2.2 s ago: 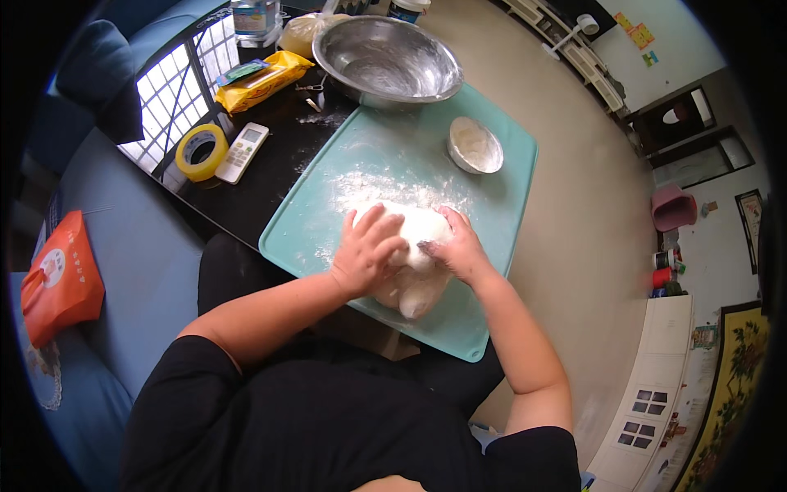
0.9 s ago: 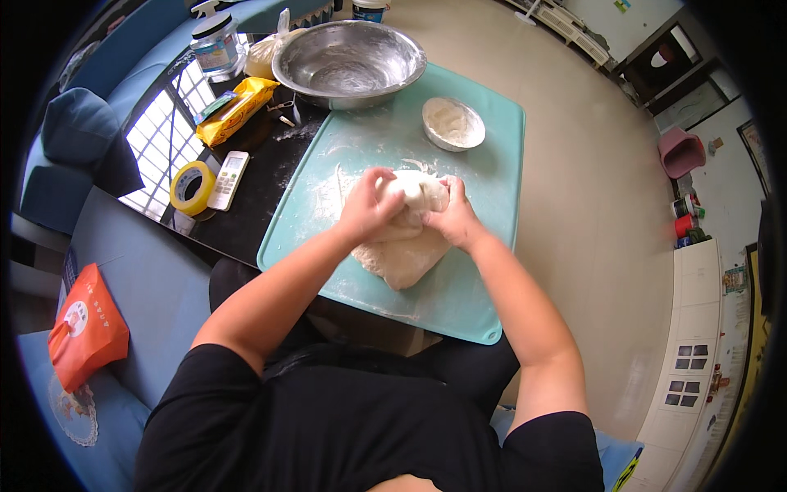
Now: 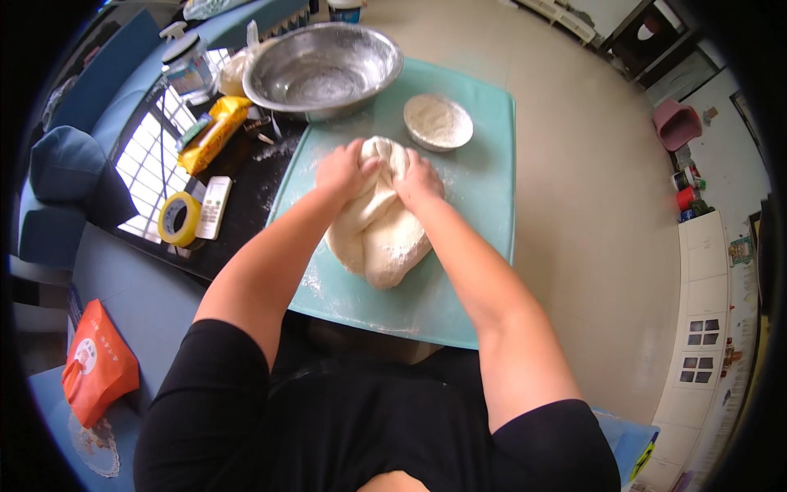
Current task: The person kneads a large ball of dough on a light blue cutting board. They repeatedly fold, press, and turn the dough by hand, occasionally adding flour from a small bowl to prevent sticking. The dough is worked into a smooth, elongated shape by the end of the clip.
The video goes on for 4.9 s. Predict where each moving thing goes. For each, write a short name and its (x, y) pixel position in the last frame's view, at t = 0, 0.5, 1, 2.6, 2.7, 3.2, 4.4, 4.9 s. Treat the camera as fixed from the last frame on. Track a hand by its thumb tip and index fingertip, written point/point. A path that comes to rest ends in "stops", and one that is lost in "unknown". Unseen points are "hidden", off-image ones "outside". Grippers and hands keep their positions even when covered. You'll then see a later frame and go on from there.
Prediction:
large ball of white dough: (379, 216) (378, 242) (380, 223) (369, 203) (367, 203) (387, 236) (381, 232) (380, 225)
left hand: (383, 164)/(364, 143) (373, 246)/(372, 186) (373, 189)/(373, 154) (367, 170)/(359, 142) (367, 169)/(359, 142) (371, 262)/(378, 200) (365, 246)/(367, 186) (360, 241)/(366, 195)
right hand: (394, 177)/(410, 154) (391, 260)/(411, 190) (399, 194)/(409, 163) (389, 179)/(409, 147) (390, 179)/(411, 147) (389, 263)/(410, 194) (397, 250)/(419, 182) (403, 249)/(411, 194)

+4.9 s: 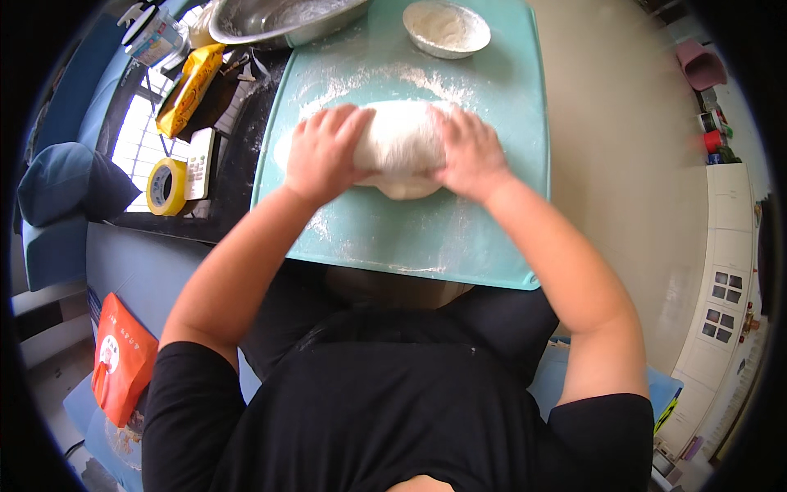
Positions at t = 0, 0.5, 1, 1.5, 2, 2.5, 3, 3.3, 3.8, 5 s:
large ball of white dough: (393, 145) (393, 108) (387, 151) (397, 149) (385, 109) (374, 135) (394, 160) (407, 156) (409, 151) (397, 152)
left hand: (371, 167)/(371, 111) (367, 85)/(367, 62) (378, 132)/(366, 100) (393, 157)/(379, 113) (381, 50)/(367, 58) (357, 158)/(347, 156) (463, 153)/(453, 106) (474, 147)/(458, 135) (484, 130)/(460, 123) (434, 139)/(439, 117)
right hand: (424, 172)/(427, 106) (421, 93)/(426, 58) (426, 137)/(440, 99) (422, 154)/(430, 111) (436, 66)/(442, 71) (400, 150)/(439, 147) (439, 200)/(451, 206) (427, 229)/(442, 232) (381, 231)/(399, 206) (342, 218)/(383, 221)

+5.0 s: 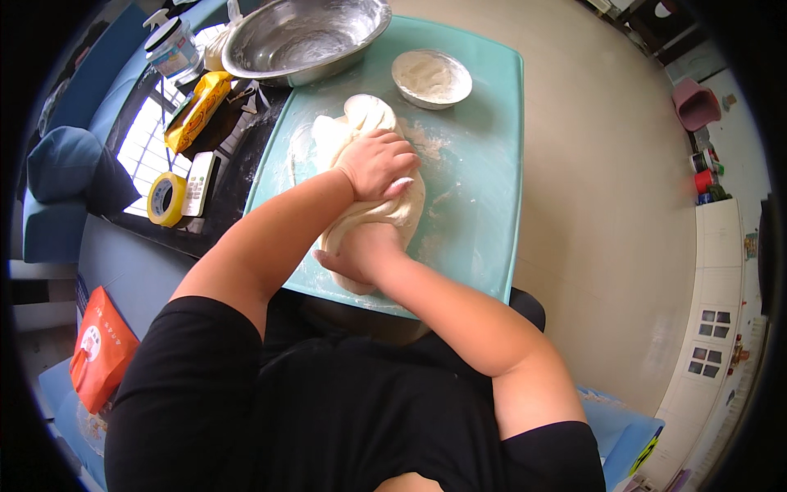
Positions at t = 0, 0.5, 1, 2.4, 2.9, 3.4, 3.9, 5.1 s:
large ball of white dough: (373, 194) (369, 194) (370, 200) (378, 191) (371, 232) (371, 202) (377, 207) (386, 185)
left hand: (408, 184)/(414, 164) (321, 129)/(315, 129) (334, 111)/(352, 117) (374, 100)/(365, 104) (370, 254)/(370, 179) (365, 169)/(368, 117) (365, 192)/(375, 133) (368, 148)/(365, 117)
right hand: (319, 251)/(357, 257) (411, 154)/(418, 165) (395, 88)/(386, 113) (377, 127)/(400, 103) (380, 255)/(396, 178) (381, 164)/(397, 117) (399, 192)/(411, 129) (400, 149)/(425, 115)

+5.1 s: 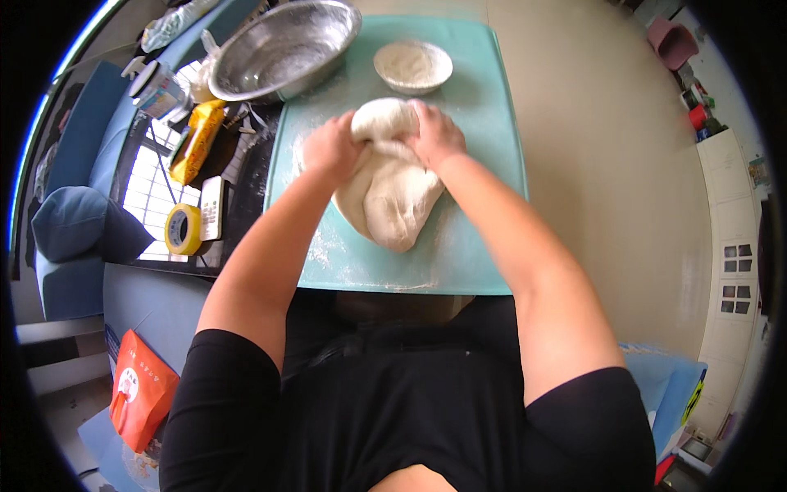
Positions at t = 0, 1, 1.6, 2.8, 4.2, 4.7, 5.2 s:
large ball of white dough: (386, 176) (384, 185) (383, 200) (376, 169) (378, 221) stops
left hand: (361, 145)/(351, 117) (368, 163)/(363, 123) (371, 217)/(355, 154) (364, 141)/(344, 111) (375, 136)/(364, 105) (403, 171)/(420, 176) (338, 235)/(316, 205)
right hand: (392, 140)/(407, 103) (399, 165)/(400, 118) (406, 207)/(415, 138) (391, 135)/(403, 97) (407, 250)/(406, 212) (404, 246)/(403, 208) (404, 237)/(411, 193)

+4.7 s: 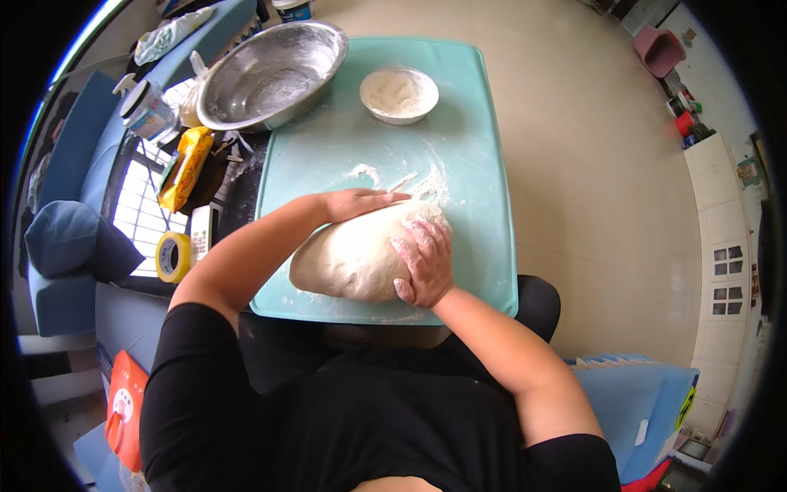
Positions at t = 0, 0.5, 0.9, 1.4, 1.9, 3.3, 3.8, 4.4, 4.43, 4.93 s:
large ball of white dough: (369, 252) (365, 248) (367, 211) (368, 168) (384, 209) (399, 211) (386, 221) (405, 247) (407, 242) (398, 202)
left hand: (393, 203)/(410, 206) (329, 265)/(308, 232) (311, 204)/(315, 207) (352, 251)/(351, 243) (376, 247)/(360, 229) (384, 171)/(379, 172) (343, 143)/(354, 147) (405, 228)/(400, 198) (402, 215)/(396, 187) (394, 132)/(383, 135)
right hand: (393, 278)/(393, 241) (394, 269)/(401, 226) (390, 248)/(386, 178) (384, 151)/(409, 136) (413, 215)/(422, 217) (412, 238)/(420, 241) (423, 153)/(418, 149) (421, 245)/(429, 204) (419, 231)/(426, 191) (412, 145)/(424, 133)

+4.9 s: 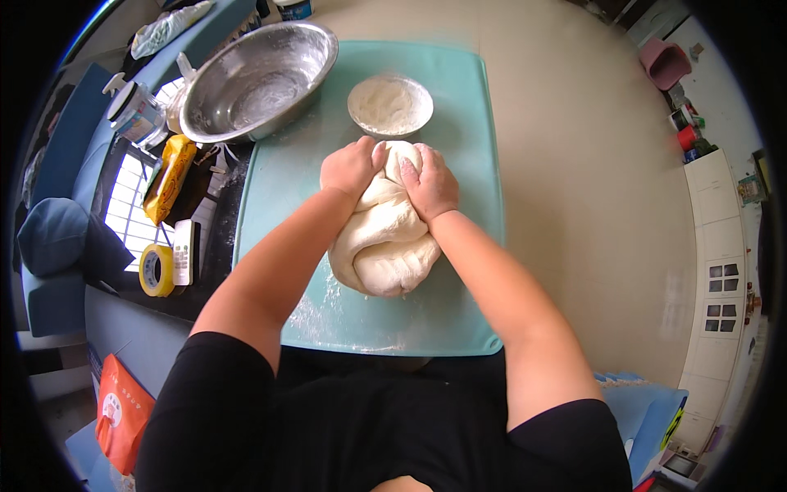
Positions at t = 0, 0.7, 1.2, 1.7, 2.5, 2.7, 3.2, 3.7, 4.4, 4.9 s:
large ball of white dough: (385, 221) (383, 282) (381, 234) (367, 259) (361, 220) (363, 204) (362, 272) (355, 211) (357, 246) (359, 251)
left hand: (383, 146)/(371, 147) (411, 315)/(388, 257) (398, 184)/(382, 151) (370, 182)/(348, 161) (379, 218)/(357, 164) (374, 188)/(356, 141) (363, 310)/(354, 230) (360, 214)/(355, 157) (349, 255)/(344, 186) (339, 278)/(337, 242)
right hand: (402, 161)/(415, 147) (393, 309)/(401, 246) (386, 201)/(407, 155) (380, 257)/(397, 167) (379, 210)/(377, 159) (380, 184)/(380, 140) (368, 312)/(365, 227) (382, 202)/(373, 156) (382, 268)/(388, 182) (382, 282)/(388, 229)

